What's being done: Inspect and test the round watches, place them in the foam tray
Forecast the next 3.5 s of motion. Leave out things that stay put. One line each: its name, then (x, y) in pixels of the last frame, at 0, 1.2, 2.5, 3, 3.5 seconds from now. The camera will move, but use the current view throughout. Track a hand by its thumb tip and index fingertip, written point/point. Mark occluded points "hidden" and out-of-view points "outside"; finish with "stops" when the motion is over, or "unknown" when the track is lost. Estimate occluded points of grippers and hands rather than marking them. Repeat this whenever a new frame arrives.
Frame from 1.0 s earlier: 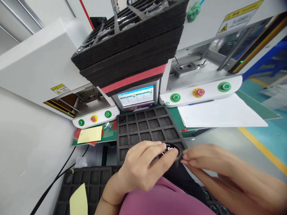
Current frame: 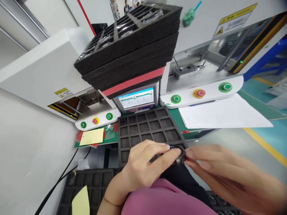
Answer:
round black watch: (176, 153) hidden hidden hidden (125, 146)
left hand: (169, 161)/(177, 151) (153, 139)/(154, 131) unknown
right hand: (198, 163)/(193, 165) (154, 157)/(152, 164) outside/(159, 11) (144, 0)/(151, 11) unknown

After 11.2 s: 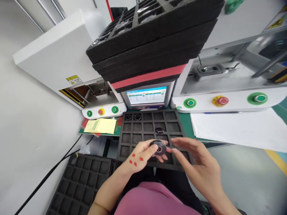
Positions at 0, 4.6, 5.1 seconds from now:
round black watch: (158, 148) (170, 165) (168, 164)
small red sticker: (135, 164) (149, 206) (144, 203)
small red sticker: (131, 161) (141, 200) (136, 196)
left hand: (160, 145)/(170, 143) (168, 175)/(180, 149) (167, 173)/(174, 155)

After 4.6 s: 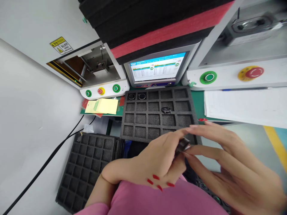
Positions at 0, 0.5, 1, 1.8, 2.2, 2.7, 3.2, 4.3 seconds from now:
round black watch: (182, 145) (178, 144) (165, 140) (169, 142) (167, 139) (168, 138) (170, 140) (142, 120)
clear protective film: (187, 147) (185, 147) (169, 145) (174, 146) (173, 144) (175, 143) (181, 144) (190, 115)
small red sticker: (160, 188) (152, 183) (141, 166) (146, 169) (148, 167) (144, 162) (148, 160) hidden
small red sticker: (150, 182) (143, 175) (135, 160) (139, 163) (140, 162) (137, 156) (141, 155) hidden
left hand: (181, 156)/(205, 129) (181, 154)/(191, 135) (167, 141)/(175, 132) (170, 145)/(178, 133) (167, 142)/(173, 133) (172, 143)/(179, 133) (175, 146)/(183, 139) (143, 114)/(149, 115)

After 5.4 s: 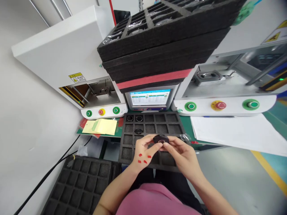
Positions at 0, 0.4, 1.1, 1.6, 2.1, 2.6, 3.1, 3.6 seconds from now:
round black watch: (161, 140) (143, 143) (144, 147) (148, 137) (146, 134) (156, 153) (164, 163) (163, 164)
small red sticker: (145, 161) (132, 159) (130, 170) (139, 169) (146, 171) (176, 172) hidden hidden
small red sticker: (139, 161) (128, 160) (125, 169) (133, 169) (141, 174) (127, 174) (130, 179) (129, 179)
left hand: (164, 144)/(163, 141) (148, 142)/(145, 145) (146, 148)/(147, 147) (150, 143)/(149, 128) (152, 142)/(141, 123) (161, 171)/(156, 139) (170, 185)/(165, 147) (169, 183)/(164, 149)
right hand: (163, 143)/(159, 142) (168, 142)/(169, 142) (148, 149)/(148, 148) (157, 158)/(157, 159) (149, 171)/(148, 177) (171, 169)/(174, 175) (170, 168)/(175, 179) (167, 164)/(176, 173)

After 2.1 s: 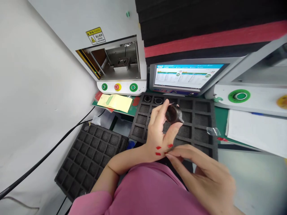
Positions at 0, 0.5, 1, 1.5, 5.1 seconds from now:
round black watch: (174, 114) (190, 139) (200, 153) (197, 153) (204, 180)
small red sticker: (166, 153) (222, 167) hidden hidden (203, 162)
small red sticker: (158, 153) (147, 152) (150, 157) (149, 157) (151, 159)
left hand: (181, 125)/(170, 100) (193, 160)/(197, 122) (203, 177)/(213, 135) (199, 174)/(214, 138) (199, 158)/(216, 172)
right hand: (170, 154)/(168, 160) (212, 162)/(213, 169) (219, 163)/(217, 175) (212, 156)/(215, 167) (189, 176)/(205, 167)

